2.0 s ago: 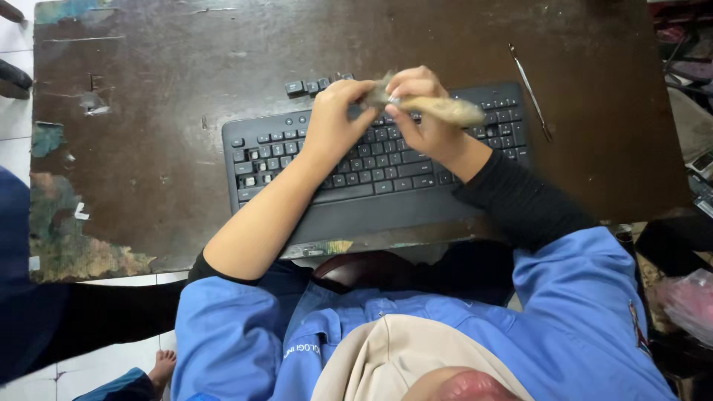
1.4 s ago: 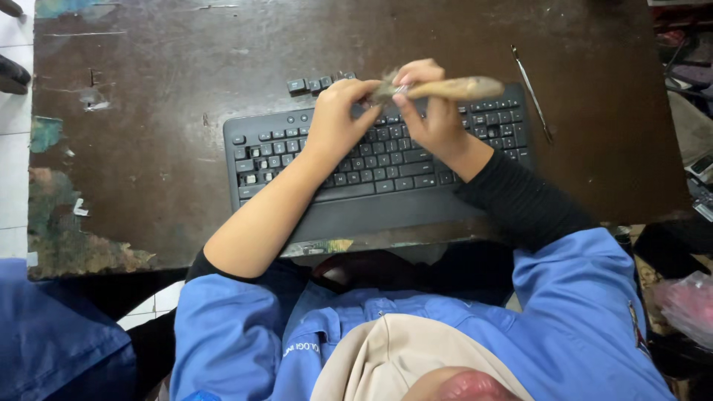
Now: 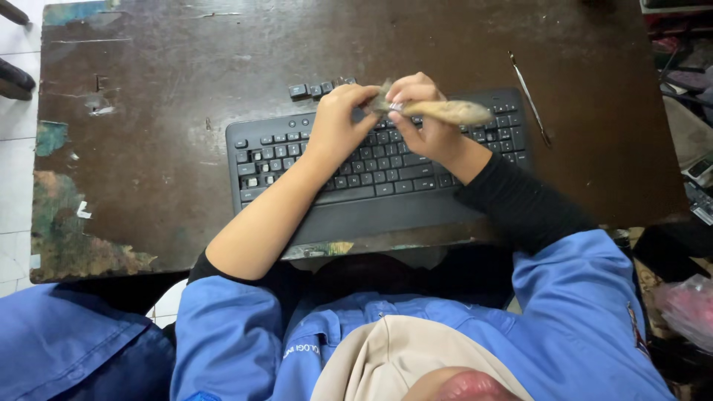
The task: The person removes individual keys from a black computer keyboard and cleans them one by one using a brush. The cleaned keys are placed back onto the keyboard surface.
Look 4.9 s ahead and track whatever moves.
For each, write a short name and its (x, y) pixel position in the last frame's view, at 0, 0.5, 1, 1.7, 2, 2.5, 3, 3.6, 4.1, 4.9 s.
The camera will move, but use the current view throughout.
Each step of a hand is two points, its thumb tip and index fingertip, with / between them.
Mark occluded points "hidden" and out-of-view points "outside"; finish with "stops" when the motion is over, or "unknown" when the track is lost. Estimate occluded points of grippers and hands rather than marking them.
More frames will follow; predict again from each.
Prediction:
wooden-handled paintbrush: (427, 108) (429, 107) (429, 104) (439, 85) (443, 82) (437, 78) (437, 74) (439, 80) (438, 86) (435, 110)
black keycap: (367, 107) (364, 108) (365, 107) (370, 102) (377, 98) (372, 98) (374, 101) (373, 99) (372, 100) (366, 105)
right hand: (392, 113)/(397, 104) (389, 115)/(397, 105) (392, 111)/(398, 100) (399, 90)/(407, 82) (405, 82)/(411, 75) (403, 83)/(408, 77) (401, 82)/(407, 75) (404, 83)/(410, 76) (401, 88)/(407, 81) (397, 113)/(405, 100)

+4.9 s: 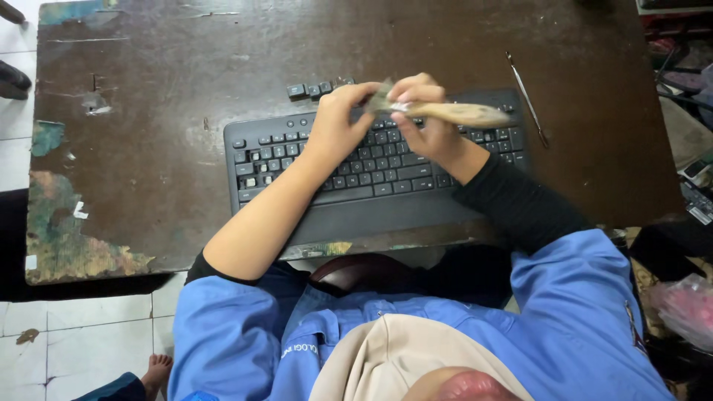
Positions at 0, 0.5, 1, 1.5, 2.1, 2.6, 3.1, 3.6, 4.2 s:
wooden-handled paintbrush: (435, 110) (431, 109) (442, 74) (448, 78) (394, 87) (415, 80) (409, 78) (442, 69) (437, 110)
black keycap: (365, 106) (365, 108) (375, 101) (373, 99) (381, 94) (394, 89) (387, 97) (378, 91) (370, 92)
left hand: (372, 115)/(385, 93) (379, 116)/(385, 95) (389, 112)/(383, 93) (386, 110)/(382, 88) (386, 99)/(390, 89) (387, 102)/(388, 68) (381, 98)/(389, 90) (379, 94)/(381, 84) (370, 102)/(380, 84)
right hand: (396, 113)/(404, 101) (392, 115)/(398, 101) (407, 81)/(413, 75) (406, 84)/(414, 77) (384, 99)/(388, 88) (394, 94)/(400, 84) (389, 101)/(392, 94) (402, 82)/(403, 77) (394, 104)/(408, 97)

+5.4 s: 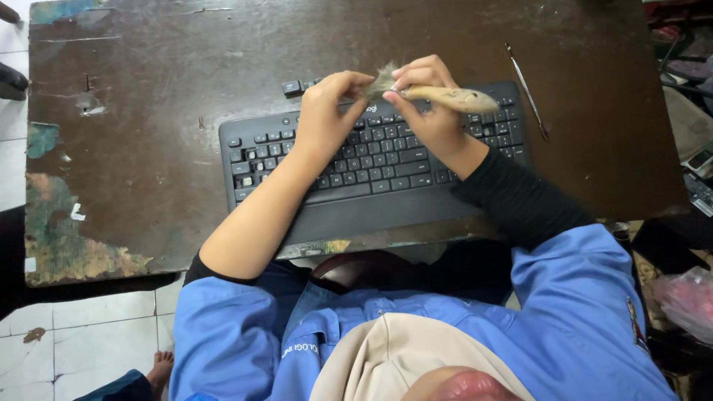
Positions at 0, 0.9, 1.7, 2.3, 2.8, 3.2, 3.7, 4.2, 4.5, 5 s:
left hand: (363, 100)/(371, 84) (368, 102)/(366, 92) (368, 102)/(364, 88) (360, 99)/(366, 86) (368, 101)/(366, 87) (378, 96)/(367, 86) (372, 90)/(362, 82) (374, 93)/(369, 83) (374, 93)/(371, 80) (362, 84)/(370, 64)
right hand: (385, 92)/(396, 88) (394, 84)/(401, 86) (382, 95)/(393, 91) (384, 98)/(395, 102) (394, 78)/(402, 82) (394, 87)/(403, 84) (389, 88)/(398, 88) (392, 92)/(401, 89) stops

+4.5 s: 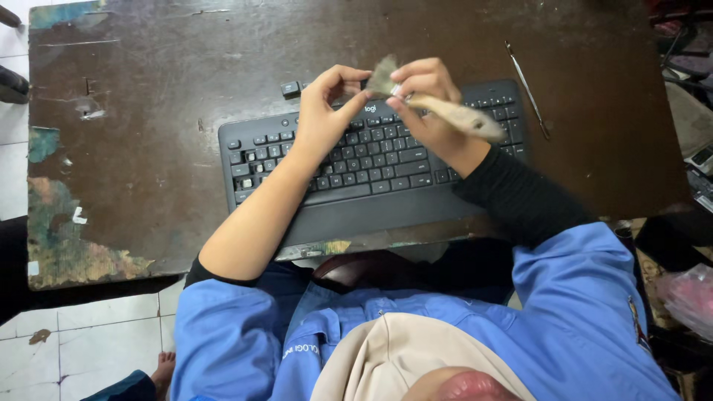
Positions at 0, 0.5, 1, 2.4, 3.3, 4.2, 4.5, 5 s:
wooden-handled paintbrush: (431, 104) (434, 105) (431, 106) (418, 114) (409, 127) (419, 93) (411, 121) (405, 92)
black keycap: (365, 85) (360, 79) (361, 81) (368, 99) (360, 101) (363, 93) (360, 100) (364, 89)
left hand: (372, 93)/(369, 79) (361, 84)/(368, 63) (362, 87)/(362, 52) (374, 106)/(366, 96) (366, 113)/(367, 53) (363, 102)/(364, 52) (368, 111)/(368, 58) (366, 99)/(366, 60)
right hand: (390, 96)/(399, 92) (392, 94)/(402, 91) (391, 95)/(400, 92) (382, 103)/(389, 100) (371, 116)/(376, 111) (387, 86)/(390, 89) (376, 112)/(380, 107) (382, 87)/(383, 84)

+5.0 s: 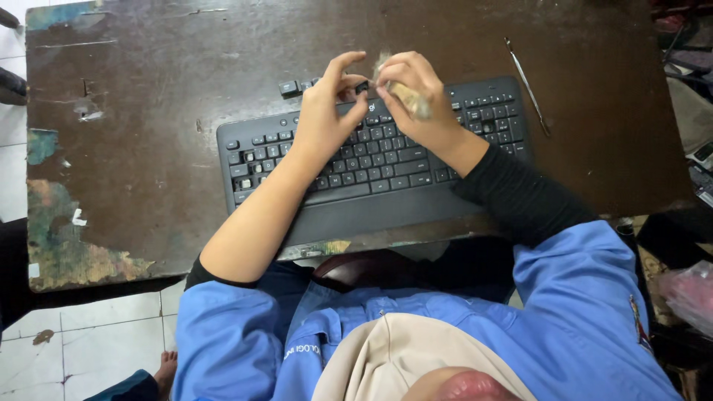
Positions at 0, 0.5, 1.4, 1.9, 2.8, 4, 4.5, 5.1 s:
wooden-handled paintbrush: (401, 91) (422, 48) (414, 93) (414, 93) (414, 93) (414, 93) (417, 80) (420, 67)
black keycap: (361, 88) (362, 90) (368, 96) (370, 94) (328, 161) (326, 166) hidden hidden
black keycap: hidden hidden hidden hidden (340, 87) (340, 87) (340, 87) (344, 73)
left hand: (363, 98)/(363, 59) (377, 101)/(362, 86) (369, 87)/(364, 98) (361, 92)/(368, 83) (329, 193)/(320, 164) (332, 192)/(323, 166) (338, 181)/(326, 168) (351, 78)/(348, 67)
right hand: (379, 85)/(380, 83) (421, 70)/(434, 44) (373, 99)/(367, 89) (372, 98)/(372, 87) (335, 167)/(330, 157) (332, 169)/(331, 162) unknown

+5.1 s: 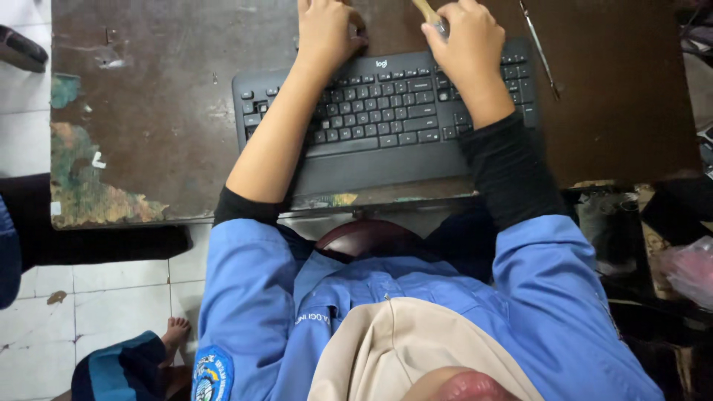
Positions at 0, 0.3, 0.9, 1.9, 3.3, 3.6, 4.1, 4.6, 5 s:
wooden-handled paintbrush: (435, 21) (456, 16) outside (446, 17) (434, 31) outside outside (433, 25) (453, 10)
black keycap: (359, 36) (406, 52) (404, 58) (393, 52) (389, 58) (396, 48) (390, 51) (388, 62) (396, 61)
left hand: (366, 41)/(363, 30) (411, 57)/(411, 43) (413, 70)/(407, 58) (399, 63)/(396, 50) (397, 67)/(400, 46) (401, 61)/(399, 39) (396, 65)/(397, 44) (397, 69)/(398, 51) (401, 73)/(395, 61)
right hand: (426, 24)/(442, 17) outside (434, 12)/outside (408, 36)/(422, 32) (400, 50)/(412, 44) (420, 16)/(431, 17) (414, 20)/(425, 18) (400, 46)/(410, 41) (414, 29)/(423, 27)

